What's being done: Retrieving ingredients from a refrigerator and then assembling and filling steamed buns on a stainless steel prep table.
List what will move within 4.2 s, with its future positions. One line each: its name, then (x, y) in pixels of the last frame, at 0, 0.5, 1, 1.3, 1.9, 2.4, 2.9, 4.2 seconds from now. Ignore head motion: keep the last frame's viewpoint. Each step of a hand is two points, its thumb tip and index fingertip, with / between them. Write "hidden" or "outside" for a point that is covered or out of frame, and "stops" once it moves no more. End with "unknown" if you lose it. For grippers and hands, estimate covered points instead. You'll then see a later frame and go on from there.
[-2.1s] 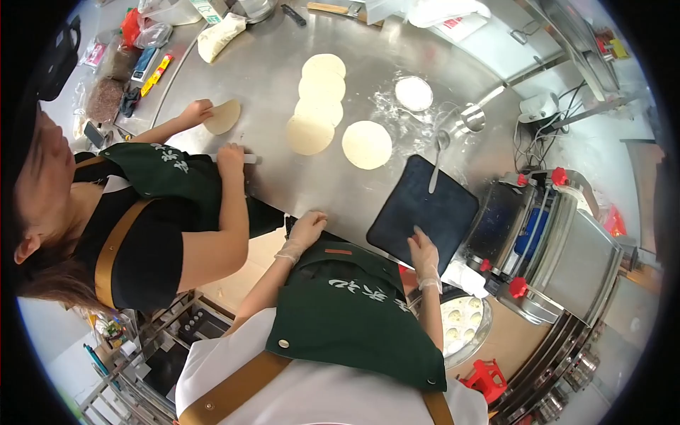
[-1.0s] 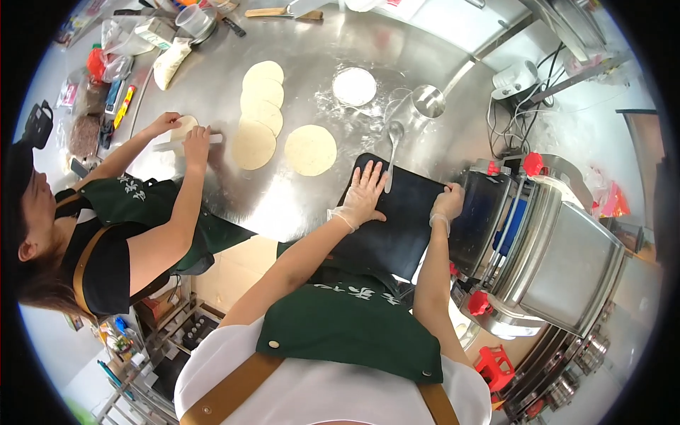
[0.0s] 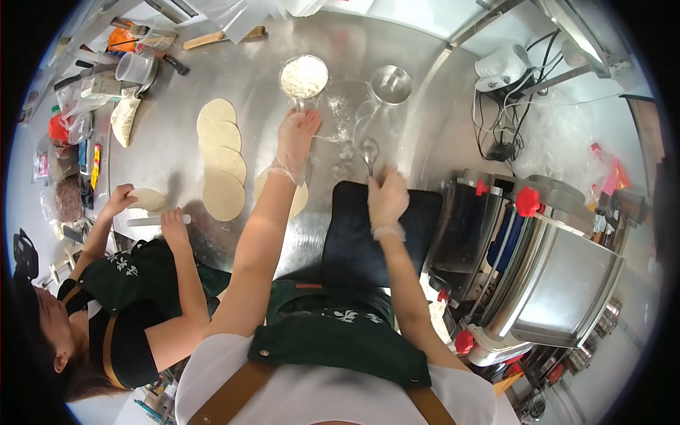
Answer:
dark square mat: (380, 234) (380, 234) (380, 234) (381, 236) (393, 308) hidden hidden hidden
metal spoon: (370, 159) (424, 154) (429, 165) (429, 165) hidden hidden hidden hidden
left hand: (305, 113)/(305, 103) (286, 257)/(286, 243) (331, 267)/(333, 244) (359, 200)/(363, 169) (370, 336)/(376, 337) (437, 421)/(443, 422) outside outside
right hand: (374, 177)/(386, 170) (428, 171)/(432, 163) (373, 276)/(382, 261) (347, 349)/(357, 343) (281, 362)/(279, 358) (345, 393)/(344, 390) (370, 398)/(366, 395) outside

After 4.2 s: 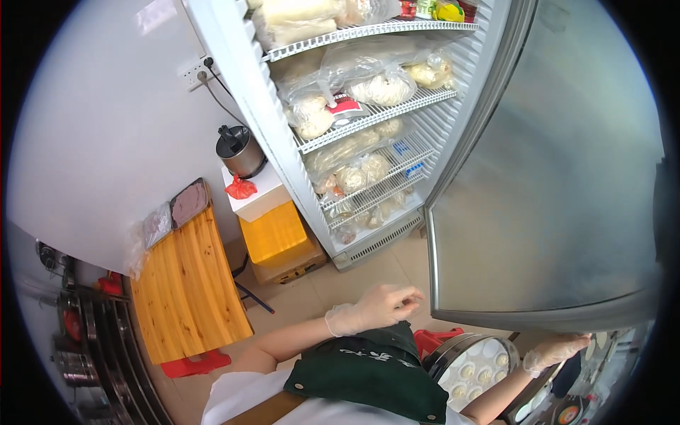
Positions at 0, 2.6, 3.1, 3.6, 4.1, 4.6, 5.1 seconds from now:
glass refrigerator door: (552, 191) hidden hidden (534, 198) (509, 219) (395, 164) (395, 164)
clear bag of diced filling: (327, 187) (316, 191) (326, 200) (340, 227) (295, 306) (282, 321) (321, 312)
left hand: (416, 307)/(421, 297) (314, 177)/(319, 177) (324, 212)/(314, 204) (333, 251)/(323, 231) (286, 328)/(285, 303) (281, 336)/(279, 314) (314, 319)/(319, 308)

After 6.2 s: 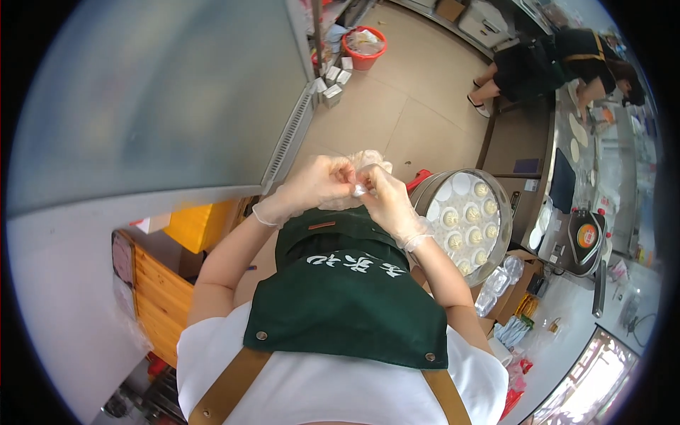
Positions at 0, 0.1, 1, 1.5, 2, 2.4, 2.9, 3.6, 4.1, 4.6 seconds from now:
clear bag of diced filling: (363, 175) (382, 160) (484, 58) (524, 99) (559, 141) (576, 185) (592, 184) (589, 182) (583, 187) (560, 183)
left hand: (354, 188)/(350, 185) (368, 179)/(366, 174) (472, 64)/(480, 58) (527, 104)/(522, 105) (562, 139)/(559, 138) (576, 180)/(574, 182) (595, 180)/(593, 180) (600, 165)/(600, 166) (579, 181)/(579, 185) (554, 157)/(565, 173)
right hand: (359, 189)/(364, 181) (374, 177)/(379, 167) (488, 73)/(488, 62) (524, 100)/(532, 104) (557, 148)/(554, 152) (573, 197)/(574, 197) (587, 205)/(590, 207) (570, 180)/(571, 188) (575, 190)/(579, 190) (545, 193)/(555, 211)

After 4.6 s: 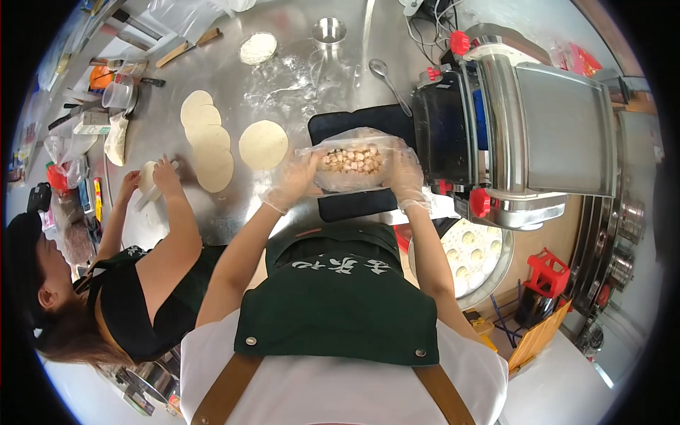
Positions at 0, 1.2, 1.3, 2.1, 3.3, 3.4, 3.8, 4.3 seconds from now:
right hand: (386, 181)/(397, 141) (362, 170)/(363, 157) (362, 176)/(365, 165) (338, 175)/(341, 171) (394, 101)/(379, 99) (388, 97)/(378, 98) (355, 128)/(353, 128) (348, 139)/(348, 134)

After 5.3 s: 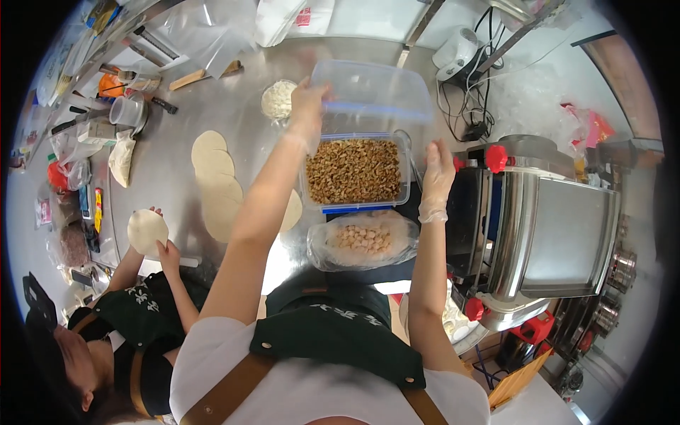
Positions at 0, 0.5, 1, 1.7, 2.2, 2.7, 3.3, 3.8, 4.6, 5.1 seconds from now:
metal spoon: (411, 159) (405, 151) (414, 163) (407, 191) (386, 193) (385, 206) (375, 203) (387, 201) (333, 231) (332, 226)
clear lid with blue trim: (371, 91) (355, 71) stops
white paper tissue: hidden hidden hidden hidden hidden hidden hidden hidden (325, 199) (267, 164)
left hand: (328, 86)/(320, 80) (315, 77)/(301, 65) (337, 212)/(341, 204) (334, 193)/(327, 182) unknown
right hand: (431, 149)/(433, 144) (415, 174)/(419, 170) (419, 195)/(427, 183) (414, 221)/(415, 215) (400, 225)/(398, 225) (394, 232)/(395, 232) (389, 230)/(390, 227) (380, 231)/(377, 238) (339, 251)/(335, 249) (356, 255)/(357, 254)

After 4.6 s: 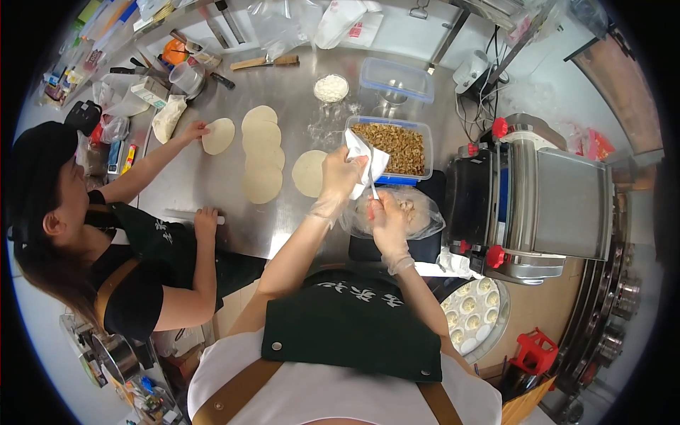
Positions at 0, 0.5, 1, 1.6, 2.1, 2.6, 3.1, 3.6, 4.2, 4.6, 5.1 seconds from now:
metal spoon: (372, 184) (371, 180) (388, 206) (383, 203) (377, 191) (382, 207) (401, 198) (445, 192) hidden hidden hidden
white paper tissue: (367, 161) (327, 121) (379, 195) (369, 185) (352, 150) (376, 175) (332, 156) (341, 221) (446, 164) (444, 157) hidden
left hand: (365, 161)/(362, 154) (333, 129)/(328, 128) (370, 190)/(377, 179) (365, 178)/(375, 174) (343, 148)/(346, 135) (373, 183)/(378, 159) (327, 158)/(330, 147) (337, 218)/(341, 213) (358, 228)/(379, 218) (303, 208)/(333, 201) (306, 161)/(304, 159)
right hand: (375, 202)/(371, 202) (389, 209)/(389, 209) (395, 212)/(394, 211) (383, 216)/(383, 214) (382, 227)/(375, 227) (384, 229)/(376, 231) (422, 235)/(420, 213) (441, 211)/(445, 201) (444, 164)/(438, 165) (449, 155)/(454, 152) (327, 180)/(328, 163)

